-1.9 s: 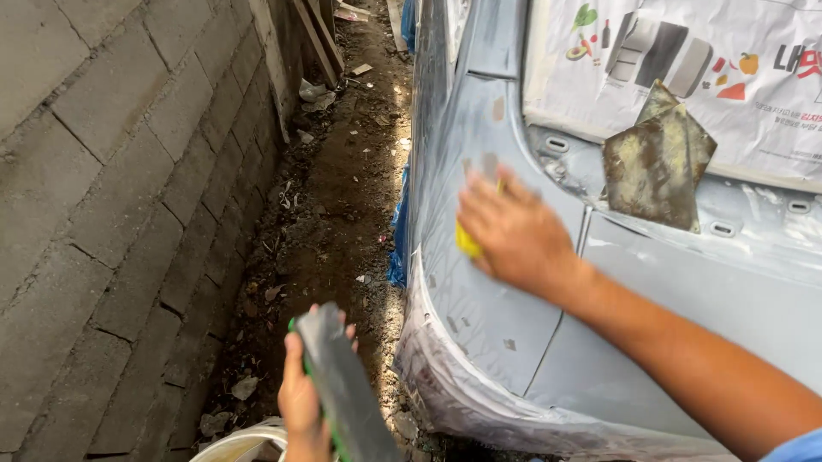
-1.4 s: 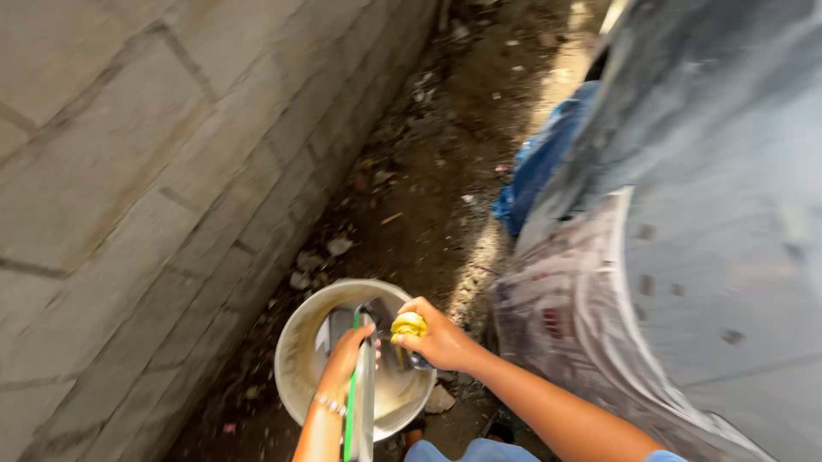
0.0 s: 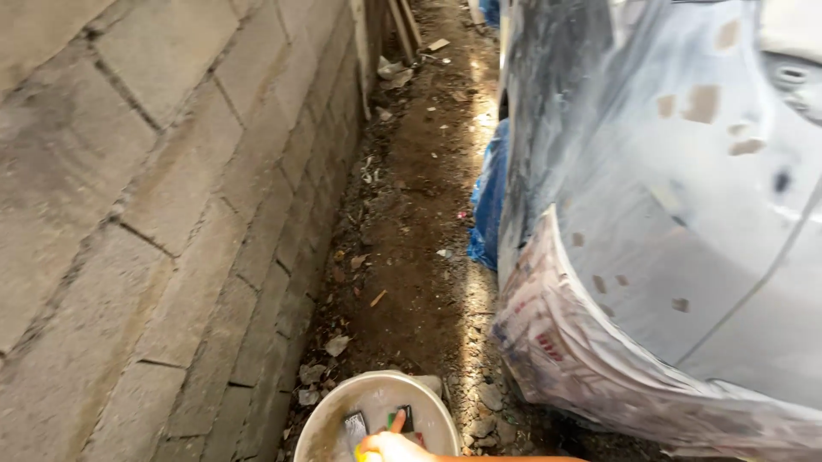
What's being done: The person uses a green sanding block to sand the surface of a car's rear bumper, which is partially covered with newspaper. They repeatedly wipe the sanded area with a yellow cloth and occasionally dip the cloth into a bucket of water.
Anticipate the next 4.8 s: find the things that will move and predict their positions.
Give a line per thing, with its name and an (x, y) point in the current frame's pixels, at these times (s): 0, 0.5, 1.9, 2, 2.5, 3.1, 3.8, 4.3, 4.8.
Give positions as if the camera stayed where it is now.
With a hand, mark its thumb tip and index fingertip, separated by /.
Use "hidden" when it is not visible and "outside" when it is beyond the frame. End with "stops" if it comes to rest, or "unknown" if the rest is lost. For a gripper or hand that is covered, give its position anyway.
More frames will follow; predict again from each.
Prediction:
green sanding block: hidden (349, 443) (328, 408) (327, 406) hidden hidden (696, 200) (682, 188) (679, 180)
yellow and gray cloth bundle: hidden outside (330, 440) (325, 461) outside (393, 399) outside (815, 90) outside

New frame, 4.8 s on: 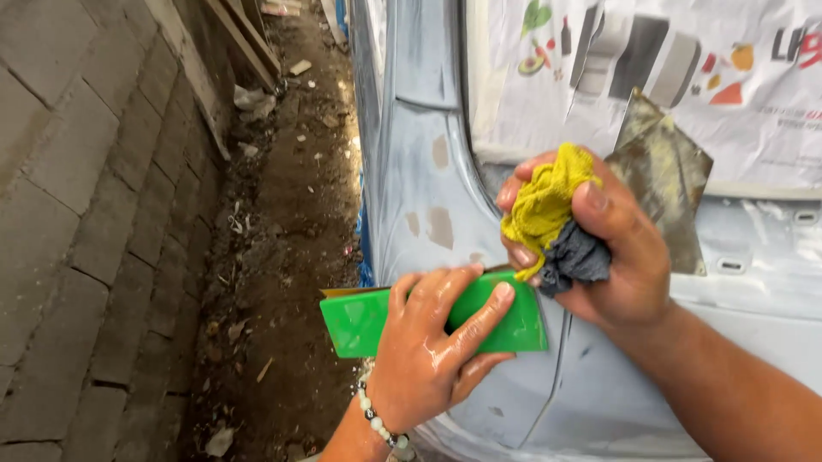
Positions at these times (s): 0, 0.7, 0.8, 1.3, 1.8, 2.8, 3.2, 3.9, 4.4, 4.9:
green sanding block: (434, 314) (425, 329) (428, 304) (432, 312) (429, 323) (433, 335) (436, 312) (412, 290) (417, 309) (415, 305)
left hand: (502, 365)/(501, 300) (498, 365)/(492, 297) (498, 357)/(496, 289) (506, 363)/(508, 294) (507, 360)/(504, 293) (512, 358)/(499, 290) (514, 344)/(499, 278) (474, 277)/(423, 225) (471, 287)/(428, 240) (472, 278)/(430, 230)
right hand: (601, 189)/(537, 179) (608, 193)/(542, 176) (604, 198)/(537, 182) (604, 201)/(540, 186) (605, 209)/(537, 186) (609, 202)/(540, 181) (612, 199)/(540, 177) (614, 193)/(543, 175) (605, 184)/(538, 167) (607, 179)/(542, 159)

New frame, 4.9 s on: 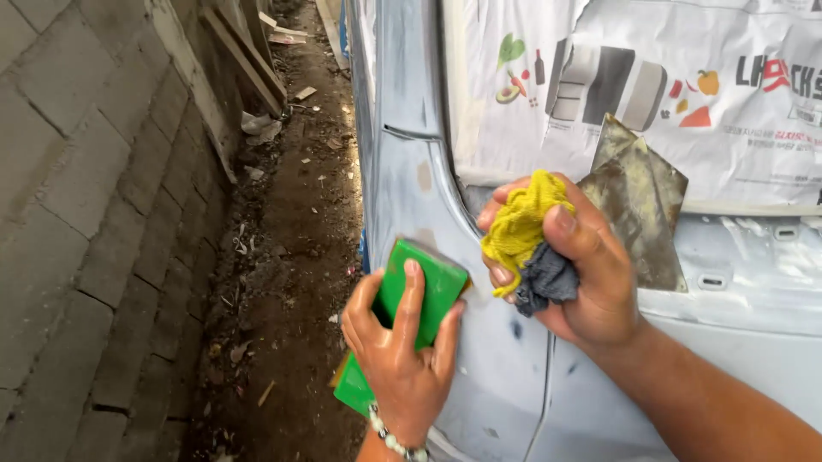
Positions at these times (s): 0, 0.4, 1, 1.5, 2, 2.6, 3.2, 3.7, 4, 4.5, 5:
green sanding block: (401, 326) (400, 312) (409, 340) (390, 304) (391, 305) (360, 331) (342, 405) (364, 404) (414, 365) (384, 267) (383, 306)
yellow and gray cloth bundle: (530, 241) (532, 233) (527, 240) (530, 235) (534, 230) (476, 276) (367, 273) (456, 300) (525, 311) (527, 260) (478, 208)
left hand: (456, 299)/(413, 255) (459, 300)/(413, 254) (460, 312)/(407, 268) (455, 299)/(420, 244) (459, 308)/(435, 257) (391, 335)/(343, 300) (371, 413)/(325, 373) (400, 393)/(331, 347) (462, 340)/(400, 295) (437, 240)/(381, 190) (434, 278)/(383, 227)
right hand: (566, 208)/(511, 189) (568, 209)/(514, 194) (566, 208)/(509, 192) (567, 201)/(513, 185) (572, 197)/(519, 180) (462, 280)/(458, 240) (370, 310)/(358, 279) (459, 329)/(431, 301) (500, 328)/(486, 288) (519, 279)/(503, 243) (505, 172)/(461, 177)

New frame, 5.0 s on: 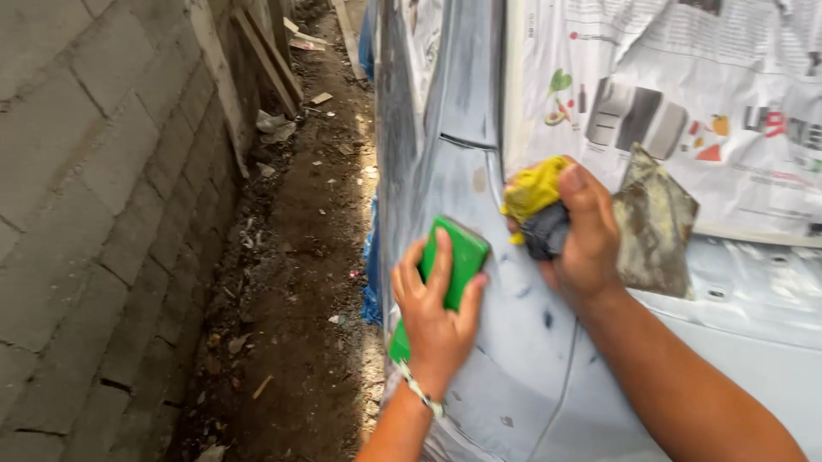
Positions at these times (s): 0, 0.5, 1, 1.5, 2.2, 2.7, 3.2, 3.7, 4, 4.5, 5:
green sanding block: (439, 289) (439, 279) (434, 276) (437, 273) (431, 265) (442, 307) (430, 289) (421, 265) (428, 262) (417, 279) (413, 267)
yellow and gray cloth bundle: (538, 207) (501, 184) (477, 175) (496, 173) (496, 167) (502, 173) (495, 174) (484, 166) (487, 163) (486, 173) (483, 170)
left hand: (484, 268)/(445, 220) (485, 265)/(443, 218) (479, 267)/(441, 221) (487, 265)/(452, 215) (489, 299)/(476, 243) (493, 329)/(484, 276) (485, 321)/(473, 265) (474, 310)/(468, 254) (481, 306)/(473, 247) (458, 293)/(432, 242) (448, 271)/(415, 227)
right hand: (568, 178)/(522, 180) (482, 175)/(489, 177) (491, 132)/(473, 148) (528, 125)/(495, 137) (538, 120)/(498, 129) (547, 118)/(504, 130) (535, 129)/(497, 137) (523, 128)/(487, 137) stops

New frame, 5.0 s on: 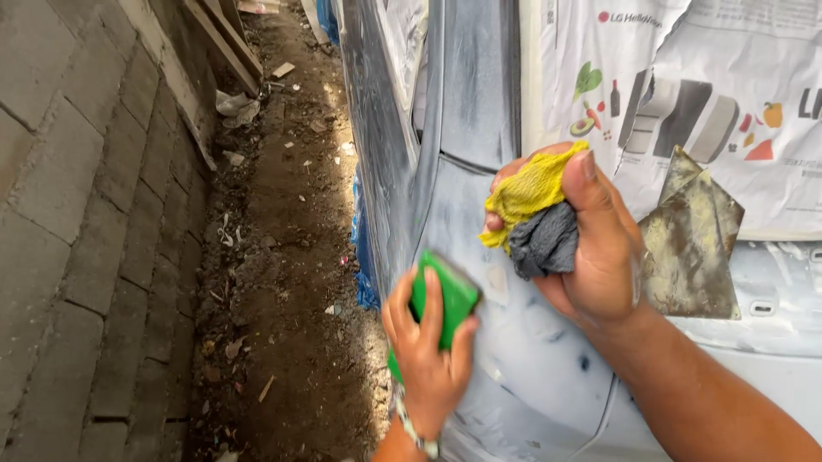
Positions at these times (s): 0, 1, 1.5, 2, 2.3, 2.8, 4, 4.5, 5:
green sanding block: (433, 314) (410, 267) (429, 301) (426, 288) (427, 296) (428, 275) (410, 280) (408, 284) (408, 266)
yellow and gray cloth bundle: (533, 210) (476, 189) (492, 202) (493, 204) (493, 203) (487, 206) (493, 196) (499, 201) (497, 191)
left hand: (475, 314)/(432, 267) (450, 277)/(406, 229) (459, 284)/(414, 238) (447, 259)/(401, 211) (456, 270)/(406, 226) (459, 249)/(410, 205) (455, 288)/(431, 240) (457, 292)/(430, 244) (461, 275)/(431, 227)
right hand: (593, 158)/(534, 171) (444, 200)/(464, 190) (474, 183)/(477, 184) (482, 170)/(481, 177) (481, 176)/(483, 180) (471, 188)/(474, 188) (488, 169)/(484, 173) stops

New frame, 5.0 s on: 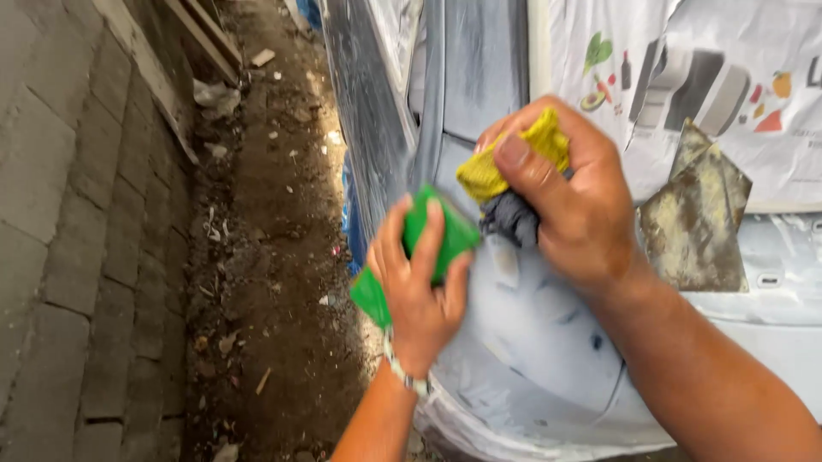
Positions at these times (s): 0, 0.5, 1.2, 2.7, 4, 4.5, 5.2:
green sanding block: (415, 257) (430, 308) (420, 351) (417, 264) (428, 293) (420, 279) (431, 292)
yellow and gray cloth bundle: (511, 175) (516, 182) (508, 183) (551, 248) (559, 245) stops
left hand: (469, 263)/(437, 215) (473, 293)/(439, 250) (470, 343)/(442, 295) (459, 239)/(402, 196) (466, 280)/(416, 235) (454, 267)/(408, 222) (485, 286)/(431, 237)
right hand: (507, 150)/(496, 163) (513, 149)/(500, 156) (504, 151)/(499, 150) (529, 259)/(521, 231) (543, 248)/(534, 223) stops

